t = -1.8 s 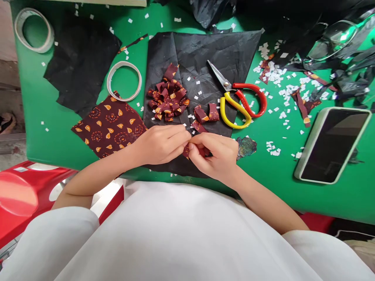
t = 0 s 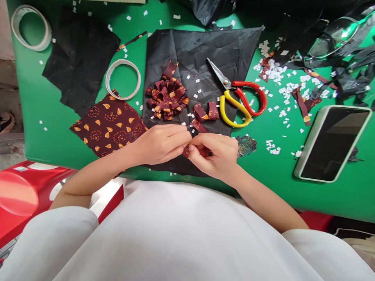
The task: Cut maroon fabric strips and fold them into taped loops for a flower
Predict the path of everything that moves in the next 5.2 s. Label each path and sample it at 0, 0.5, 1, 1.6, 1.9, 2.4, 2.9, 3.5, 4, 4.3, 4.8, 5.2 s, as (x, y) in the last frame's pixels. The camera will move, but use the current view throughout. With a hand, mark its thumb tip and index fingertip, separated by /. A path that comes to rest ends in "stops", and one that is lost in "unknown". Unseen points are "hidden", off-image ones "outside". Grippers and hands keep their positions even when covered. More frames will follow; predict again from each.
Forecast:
maroon patterned fabric strip: (188, 151) (188, 151) (189, 150) (192, 145) (191, 147) (193, 152) (194, 144) (191, 140) (189, 145) hidden hidden hidden
left hand: (185, 142)/(182, 148) (185, 141)/(183, 149) (185, 140)/(182, 149) (191, 145)/(177, 147) (188, 147)/(183, 147) (187, 164)/(189, 167) (195, 148)/(190, 145) (193, 137)/(182, 138) (196, 141)/(181, 139) (198, 147)/(182, 135) (196, 150)/(184, 138) (197, 151)/(185, 137)
right hand: (192, 143)/(194, 152) (193, 144)/(195, 153) (193, 145)/(193, 153) (195, 135)/(193, 143) (195, 133)/(193, 140) (197, 131)/(195, 138) (199, 134)/(191, 137) (199, 136)/(188, 138) (197, 141)/(188, 144) (200, 143)/(193, 150) (194, 142)/(197, 154) (194, 140)/(197, 153)

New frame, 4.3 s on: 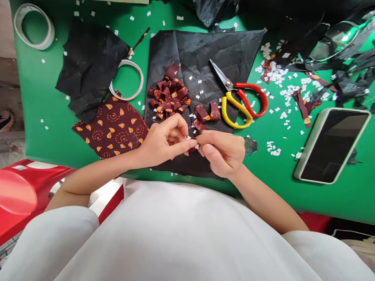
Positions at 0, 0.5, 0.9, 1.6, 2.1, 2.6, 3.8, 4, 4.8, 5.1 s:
red and yellow handled scissors: (237, 94) (237, 94) (237, 94) (237, 94) (237, 94) (236, 94) (248, 90) (252, 90) (219, 115) (216, 117)
thin white tape roll: (127, 80) (127, 80) (127, 80) (127, 80) (127, 80) (127, 80) (131, 68) (145, 62) (159, 46) (170, 57)
left hand: (200, 147)/(184, 136) (198, 151)/(186, 138) (199, 152)/(187, 138) (185, 130)/(181, 126) (184, 132)/(187, 128) (174, 116)/(175, 117) (140, 87)/(144, 84) (144, 82)/(149, 72) (160, 96)/(161, 91) (165, 103)/(171, 101)
right hand: (203, 144)/(195, 150) (196, 142)/(199, 154) (196, 141)/(199, 154) (207, 127)/(197, 138) (247, 109)/(226, 120) (234, 105)/(237, 97) (237, 104)/(249, 91) (239, 103)/(251, 94) (212, 123)/(228, 111) (207, 124)/(221, 109)

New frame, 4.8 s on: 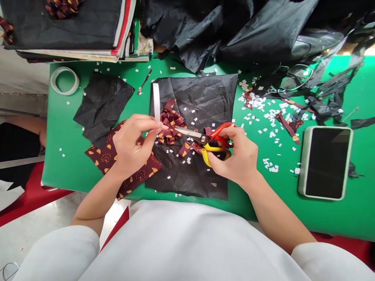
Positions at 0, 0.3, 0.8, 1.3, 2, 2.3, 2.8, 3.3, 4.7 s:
red and yellow handled scissors: (209, 141) (207, 143) (208, 143) (208, 143) (207, 145) (206, 145) (216, 136) (228, 116) (222, 117)
thin white tape roll: (156, 103) (165, 111) (175, 119) (173, 121) (173, 122) (173, 123) (140, 97) (140, 108) (139, 110)
maroon patterned fabric loop: (170, 105) (170, 105) (170, 105) (170, 105) (170, 105) (170, 105) (170, 105) (170, 105) (167, 118)
left hand: (160, 130)/(160, 127) (164, 135)/(168, 136) (170, 141)/(177, 142) (172, 142)/(178, 134) (173, 141)/(177, 136) (172, 138)/(175, 141) (148, 117)/(153, 117) (147, 116)/(151, 117) (163, 129)/(165, 128)
right hand: (206, 147)/(216, 138) (202, 147)/(211, 136) (196, 148)/(211, 139) (198, 147)/(213, 142) (200, 150)/(213, 144) (200, 150)/(212, 145) (207, 138)/(218, 136) (224, 124)/(230, 115) (171, 118)/(175, 121)

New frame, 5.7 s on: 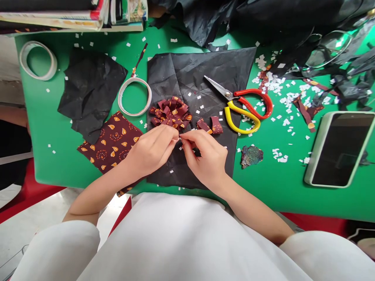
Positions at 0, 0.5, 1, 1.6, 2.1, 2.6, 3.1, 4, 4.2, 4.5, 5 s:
maroon patterned fabric loop: (180, 138) (179, 141) hidden hidden (183, 151) (184, 150) (185, 150) (183, 143) (183, 146) (183, 151) (185, 153)
left hand: (173, 138)/(176, 143) (175, 139)/(178, 145) (178, 141)/(185, 134) (180, 147)/(177, 155) (182, 148)/(179, 157) (182, 148)/(177, 157) (184, 149)/(178, 157) (181, 144)/(177, 153) (181, 145)/(176, 154) stops
right hand: (187, 140)/(178, 141) (186, 143)/(178, 144) (187, 144)/(184, 148) (184, 147)/(183, 152) (188, 148)/(190, 158) (188, 147)/(192, 157) (187, 146)/(190, 156) (186, 144)/(184, 149) (187, 145)/(184, 151) (187, 145)/(185, 154) (188, 146)/(187, 155)

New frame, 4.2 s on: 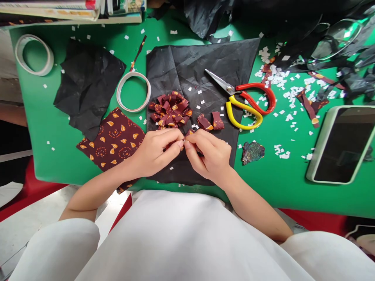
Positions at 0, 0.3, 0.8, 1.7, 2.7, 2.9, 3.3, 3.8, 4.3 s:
maroon patterned fabric loop: (183, 142) (183, 147) (185, 148) (185, 149) (184, 149) (185, 149) (185, 149) (185, 149) hidden
right hand: (187, 141)/(184, 147) (187, 140)/(185, 150) (189, 142)/(187, 151) stops

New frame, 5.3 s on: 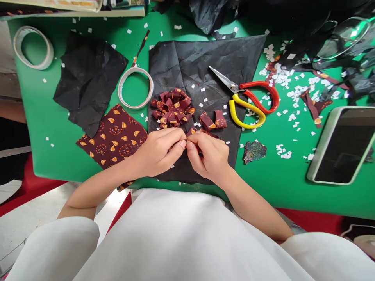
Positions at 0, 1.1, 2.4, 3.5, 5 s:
left hand: (184, 141)/(179, 150) (183, 141)/(179, 150) (169, 114)/(170, 112) (165, 111)/(172, 113) (170, 114)/(175, 114)
right hand: (188, 141)/(187, 148) (187, 142)/(187, 150) (189, 144)/(187, 153) (178, 146)/(180, 152) (178, 146)/(181, 152)

